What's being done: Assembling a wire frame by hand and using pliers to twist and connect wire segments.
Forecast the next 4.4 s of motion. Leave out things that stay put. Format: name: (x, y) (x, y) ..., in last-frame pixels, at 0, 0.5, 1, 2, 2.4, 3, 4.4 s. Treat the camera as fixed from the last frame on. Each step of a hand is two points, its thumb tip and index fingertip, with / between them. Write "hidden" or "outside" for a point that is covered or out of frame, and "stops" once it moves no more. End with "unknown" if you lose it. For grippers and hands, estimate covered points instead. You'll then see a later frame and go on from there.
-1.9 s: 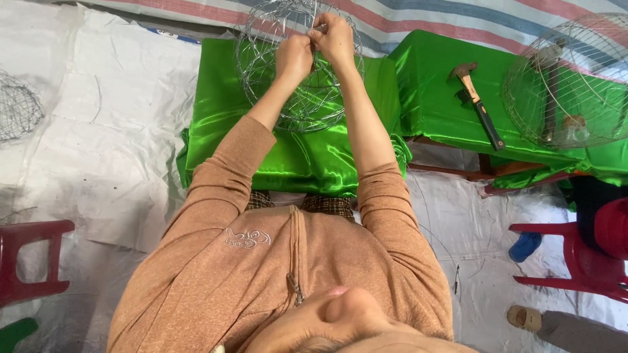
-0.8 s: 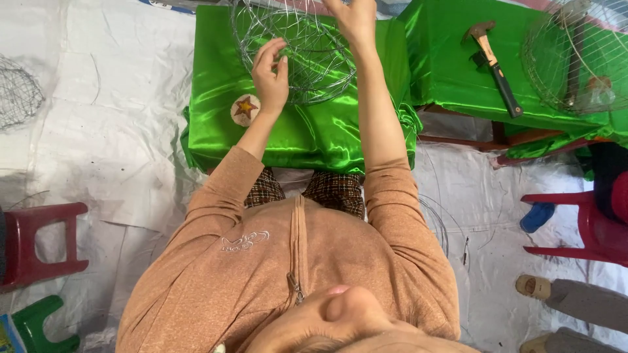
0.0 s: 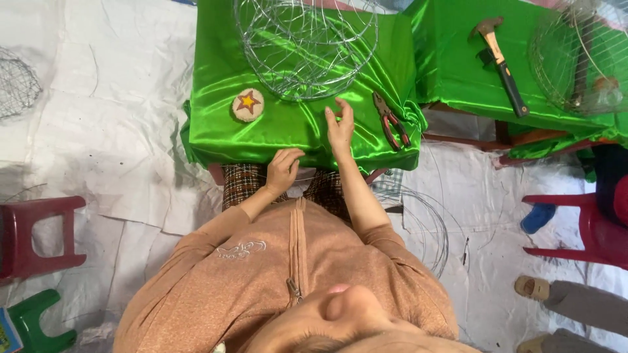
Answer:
round silver wire frame: (305, 35) (307, 33) (307, 28) (310, 13) (308, 5) (308, 5) (301, 26)
left hand: (297, 159)/(305, 153) (278, 85)/(279, 68) (293, 73)/(292, 74) (298, 11)/(298, 15) outside outside (275, 55)/(278, 52)
right hand: (328, 109)/(339, 97) (313, 88)/(316, 79) (314, 84)/(314, 79) (339, 74)/(338, 68) (316, 66)/(319, 57) (293, 68)/(299, 58) (320, 94)/(331, 89)

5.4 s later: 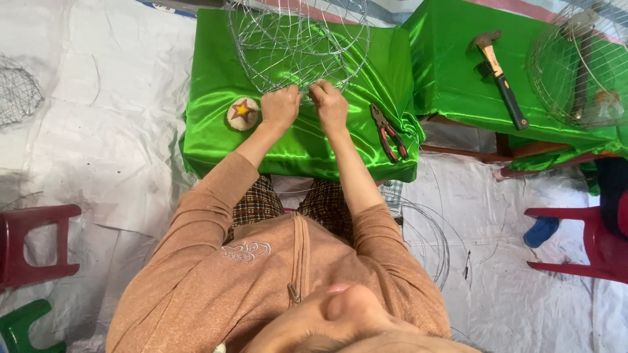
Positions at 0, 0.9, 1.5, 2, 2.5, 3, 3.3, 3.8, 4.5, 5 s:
round silver wire frame: (297, 38) (298, 39) (294, 25) (295, 25) (298, 23) (292, 13) (291, 14) (291, 15) (288, 25) (296, 41)
left hand: (302, 96)/(295, 92) (299, 103)/(297, 84) (301, 68)/(298, 40) (301, 72)/(300, 48) (283, 2)/outside (285, 9)/outside (289, 5)/outside (284, 3)/outside (291, 61)/(294, 47) (313, 129)/(319, 118)
right hand: (308, 90)/(310, 88) (337, 125)/(343, 112) (315, 50)/(320, 34) (349, 90)/(353, 77) (344, 93)/(347, 80) outside outside outside outside (345, 117)/(348, 110)

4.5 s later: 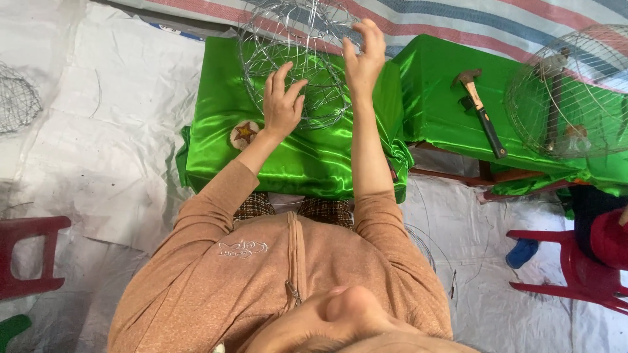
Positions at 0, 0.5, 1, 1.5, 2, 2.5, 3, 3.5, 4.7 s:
round silver wire frame: (298, 60) (305, 74) (302, 73) (299, 67) (295, 75) (280, 74) (278, 84) (283, 76) (285, 82)
red and black pliers: (392, 174) (392, 174) (392, 174) (392, 174) (392, 174) (392, 174) (385, 154) (385, 156) (322, 160)
left hand: (301, 93)/(304, 81) (316, 154)/(322, 145) (321, 108)/(325, 112) (315, 87)/(323, 89) (312, 102)/(319, 101) (310, 129)/(310, 130) (304, 137)/(307, 132) (313, 117)/(315, 118) (306, 130)/(312, 130)
right hand: (344, 40)/(350, 29) (345, 143)/(348, 136) (351, 138)/(352, 131) (338, 124)/(338, 118) (333, 127)/(330, 123) (324, 137)/(323, 131) (373, 165)/(383, 160) (377, 168)/(388, 168) (314, 188)/(317, 180)

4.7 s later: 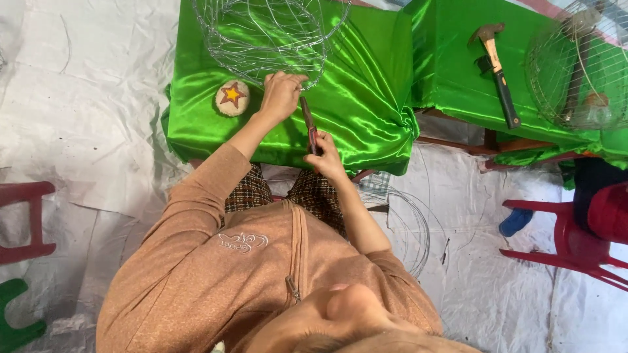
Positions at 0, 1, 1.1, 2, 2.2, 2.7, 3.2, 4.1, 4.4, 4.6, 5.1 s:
round silver wire frame: (271, 30) (268, 28) (268, 26) (271, 22) (270, 22) (269, 20) (268, 17) (267, 35) (267, 38) (266, 40) (268, 46)
red and black pliers: (311, 129) (328, 105) (327, 102) (326, 97) (323, 99) (354, 114) (346, 104) (346, 116) stops
left hand: (296, 91)/(304, 91) (291, 86)/(296, 92) (288, 86)/(295, 95) (284, 85)/(290, 92) (285, 89)/(287, 92) (291, 78)/(292, 76) (294, 69)/(303, 61) (271, 102)/(274, 103) (276, 93)/(287, 100) (283, 98)/(288, 100) (283, 113)/(274, 98)
right hand: (305, 158)/(309, 150) (341, 116)/(348, 118) (343, 114)/(347, 112) (334, 109)/(344, 108) (338, 111)/(341, 112) (356, 141)/(360, 129) (336, 116)/(344, 110) (301, 92)/(297, 93) (297, 96)/(298, 98) (296, 98)/(298, 103) (303, 101)/(303, 103)

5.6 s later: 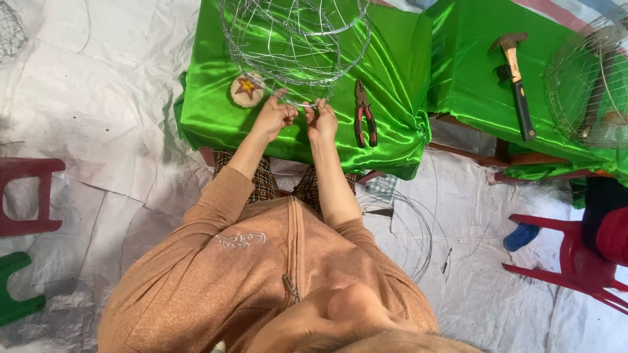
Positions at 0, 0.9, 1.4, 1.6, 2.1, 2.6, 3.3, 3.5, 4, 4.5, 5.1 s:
round silver wire frame: (292, 41) (311, 45) (308, 47) (310, 47) (313, 47) (314, 50) (317, 55) (317, 54) (321, 48) (321, 51) (325, 41)
red and black pliers: (364, 113) (366, 111) (345, 156) (324, 144) (326, 132) (326, 127) (330, 129) (322, 126) (327, 125) (331, 134) (380, 127)
left hand: (296, 111)/(286, 91) (303, 113)/(291, 90) (307, 113)/(293, 91) (307, 115)/(293, 91) (307, 118)/(293, 93) (308, 121)/(292, 95) (312, 125)/(293, 99) (314, 126)/(294, 101) (313, 125)/(298, 99) (311, 122)/(297, 98) (321, 116)/(304, 91)
right hand: (324, 99)/(320, 102) (360, 130)/(366, 130) (344, 183)/(341, 178) (331, 173)/(326, 168) (332, 151)/(332, 152) (331, 141)/(334, 146) (318, 127)/(325, 135) (311, 123)/(320, 129) (334, 122)/(332, 127) (355, 135)/(340, 135) (364, 145)/(371, 142)

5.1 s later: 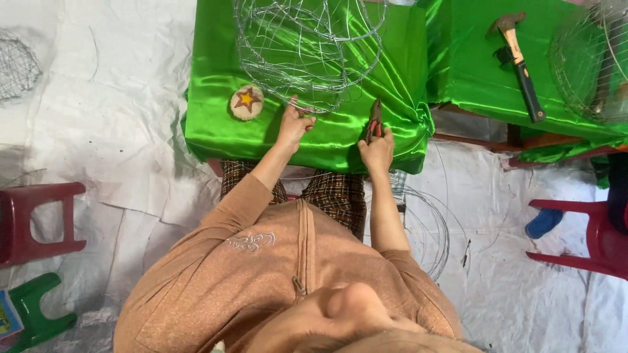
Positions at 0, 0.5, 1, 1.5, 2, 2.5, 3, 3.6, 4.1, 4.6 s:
left hand: (313, 120)/(295, 98) (322, 114)/(312, 100) (317, 98)/(323, 103) (317, 98)/(322, 107) (275, 99)/(272, 83) (303, 93)/(296, 86) (301, 98)/(298, 95) (322, 97)/(313, 85) (323, 104)/(325, 102) (321, 96)/(326, 94)
right hand: (360, 145)/(368, 141) (327, 112)/(326, 111) (344, 105)/(336, 111) (343, 114)/(335, 120) (342, 109)/(338, 109) (329, 110)/(324, 102) (327, 113)/(321, 107) (332, 131)/(324, 132) (338, 99)/(333, 99) (335, 104)/(328, 103)

